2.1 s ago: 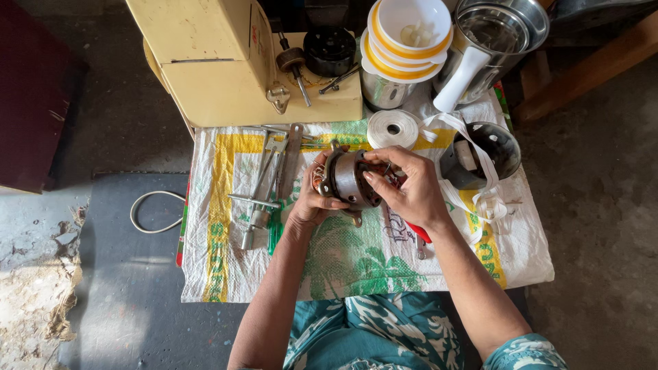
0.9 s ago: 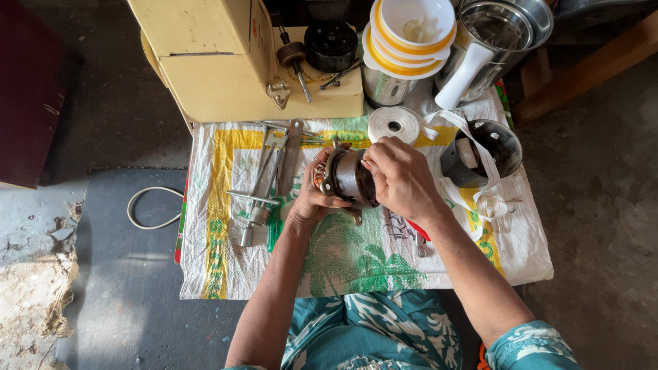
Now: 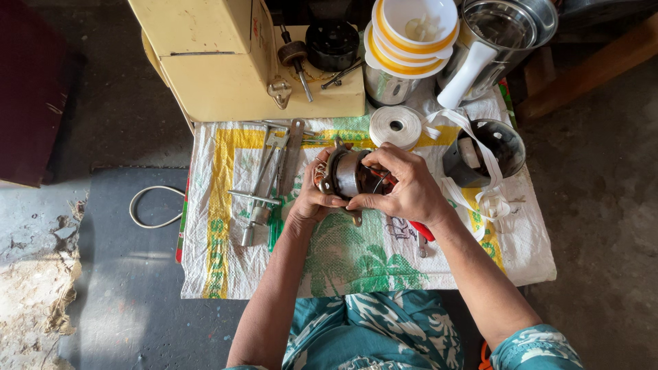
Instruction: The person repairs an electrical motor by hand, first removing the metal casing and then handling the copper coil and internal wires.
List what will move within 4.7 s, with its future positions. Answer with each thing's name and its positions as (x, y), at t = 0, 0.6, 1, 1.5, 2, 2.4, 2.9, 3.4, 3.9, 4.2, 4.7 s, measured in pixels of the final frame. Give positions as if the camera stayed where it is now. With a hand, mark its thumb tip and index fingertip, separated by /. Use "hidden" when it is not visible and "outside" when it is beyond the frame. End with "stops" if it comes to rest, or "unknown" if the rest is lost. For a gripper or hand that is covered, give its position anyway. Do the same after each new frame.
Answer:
round perforated metal motor casing: (360, 176) (361, 174) (360, 176) (363, 175) (366, 174) (365, 171) (370, 170) (375, 168) (379, 158) stops
motor stator with copper coil and wires: (328, 175) (328, 174) (328, 175) (329, 176) (331, 178) (329, 176) (332, 179) (336, 181) (343, 175) stops
left hand: (340, 204)/(345, 149) (340, 204)/(345, 148) (336, 202)/(343, 150) (338, 203)/(345, 149) (339, 201)/(346, 150) (330, 190)/(340, 147) (332, 191)/(342, 150) (331, 196)/(339, 151) (338, 178)/(346, 152) (336, 190)/(346, 151) (340, 182)/(346, 145)
right hand: (350, 207)/(366, 166) (354, 207)/(371, 139) (352, 212)/(350, 150) (358, 209)/(355, 148) (363, 208)/(354, 146) (369, 213)/(362, 137) (380, 198)/(376, 136) (390, 197)/(381, 125) (391, 183)/(388, 113) (388, 192)/(390, 121) (390, 189)/(395, 118)

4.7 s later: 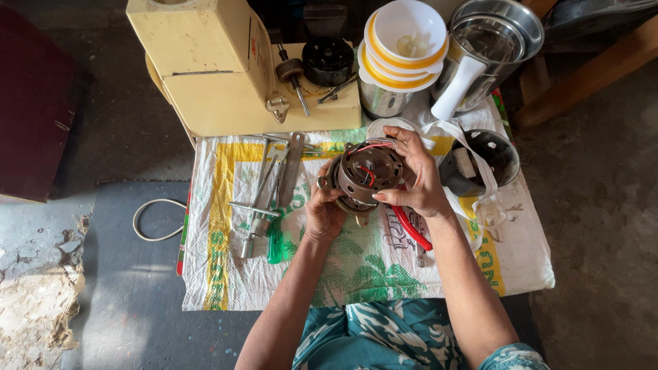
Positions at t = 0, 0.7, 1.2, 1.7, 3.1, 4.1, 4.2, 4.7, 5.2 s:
round perforated metal motor casing: (371, 172) (362, 173) (349, 180) (350, 184) (341, 185) (348, 178) (348, 178) (349, 175) (353, 174)
left hand: (335, 193)/(341, 157) (310, 180)/(327, 161) (306, 172)/(314, 160) (316, 172)/(321, 166) (357, 215)/(292, 140) (359, 208)/(301, 124) (360, 208)/(304, 124) (361, 205)/(306, 119) (363, 203)/(313, 114)
right hand: (382, 199)/(386, 130) (367, 198)/(374, 133) (351, 205)/(359, 139) (347, 212)/(354, 145) (330, 162)/(329, 158) (337, 161)/(332, 147) (339, 157)/(343, 150) (337, 161)/(340, 151) (345, 156)/(345, 147)

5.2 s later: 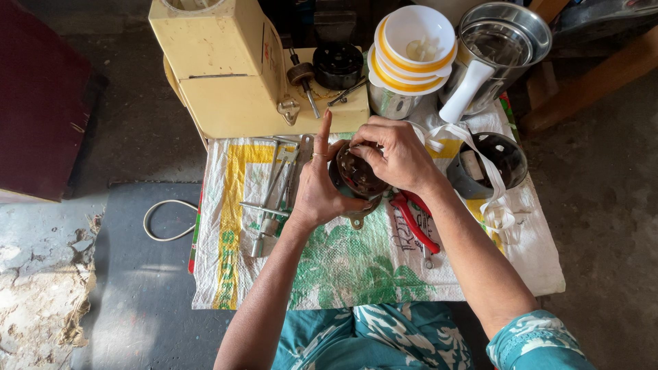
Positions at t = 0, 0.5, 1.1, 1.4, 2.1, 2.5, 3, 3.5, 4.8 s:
left hand: (371, 198)/(324, 110) (369, 202)/(326, 107) (370, 202)/(339, 103) (370, 205)/(331, 108) (335, 177)/(339, 144) (337, 163)/(340, 155) (337, 156)/(334, 151) (335, 152)/(330, 149) (346, 196)/(351, 183)
right hand: (354, 151)/(354, 142) (361, 147)/(360, 141) (362, 170)/(355, 137) (360, 220)/(355, 130) (360, 216)/(365, 125) (359, 215)/(367, 125) (356, 213)/(377, 126) (348, 209)/(387, 131) (349, 199)/(376, 137)

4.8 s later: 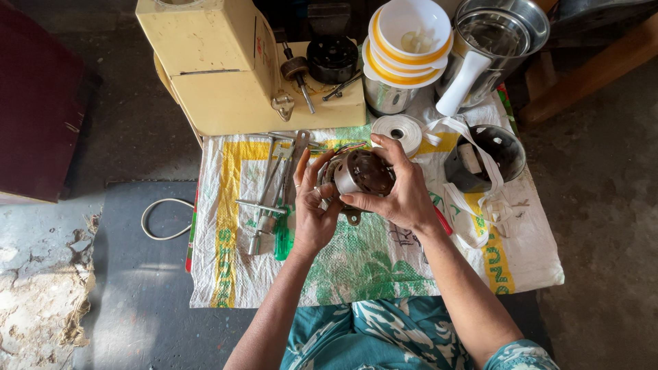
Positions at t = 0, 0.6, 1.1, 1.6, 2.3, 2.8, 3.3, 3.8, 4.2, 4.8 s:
round perforated metal motor casing: (364, 176) (365, 167) (378, 173) (379, 175) (367, 176) (367, 176) (366, 174) (378, 159) (397, 88) (341, 107)
left hand: (343, 196)/(348, 183) (346, 197)/(347, 188) (350, 197)/(350, 188) (349, 196)/(350, 190) (357, 191)/(353, 178) (356, 193)/(353, 186) (356, 194)/(354, 183) (358, 188)/(353, 182) (312, 157)/(309, 132) (326, 119)/(320, 104)
right hand: (346, 200)/(372, 136) (343, 195)/(378, 122) (358, 201)/(383, 127) (357, 199)/(385, 136) (347, 205)/(375, 142) (348, 205)/(374, 156) (349, 206)/(362, 169) (369, 186)/(392, 140) (419, 75)/(407, 57) (341, 148)/(374, 56)

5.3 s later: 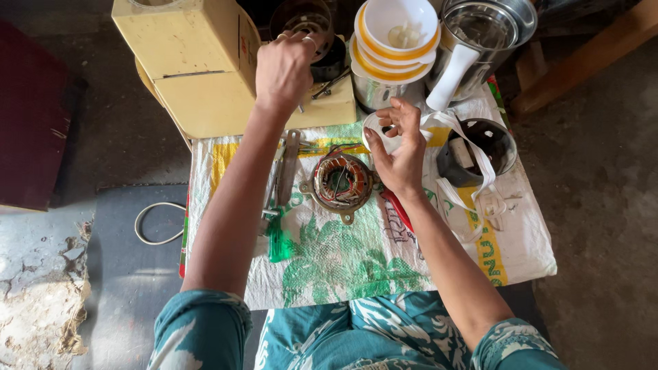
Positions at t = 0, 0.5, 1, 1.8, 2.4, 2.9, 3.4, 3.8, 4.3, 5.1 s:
round perforated metal motor casing: (302, 29) (318, 32) (312, 36) stops
motor stator with copper coil and wires: (341, 183) (341, 183) (341, 183) (333, 172) stops
left hand: (293, 50)/(317, 36) (322, 65)/(327, 31) (299, 166)/(297, 145) (328, 206)/(321, 188) (338, 208)/(315, 188) (343, 203)/(325, 183) (343, 199)/(324, 183) stops
right hand: (367, 130)/(393, 101) (365, 134)/(388, 109) (379, 154)/(377, 146) (335, 204)/(335, 194) (377, 172)/(375, 155) (363, 176)/(366, 162) (358, 163)/(359, 171) (354, 164)/(354, 167) (351, 163)/(354, 167) (354, 167)/(355, 165)

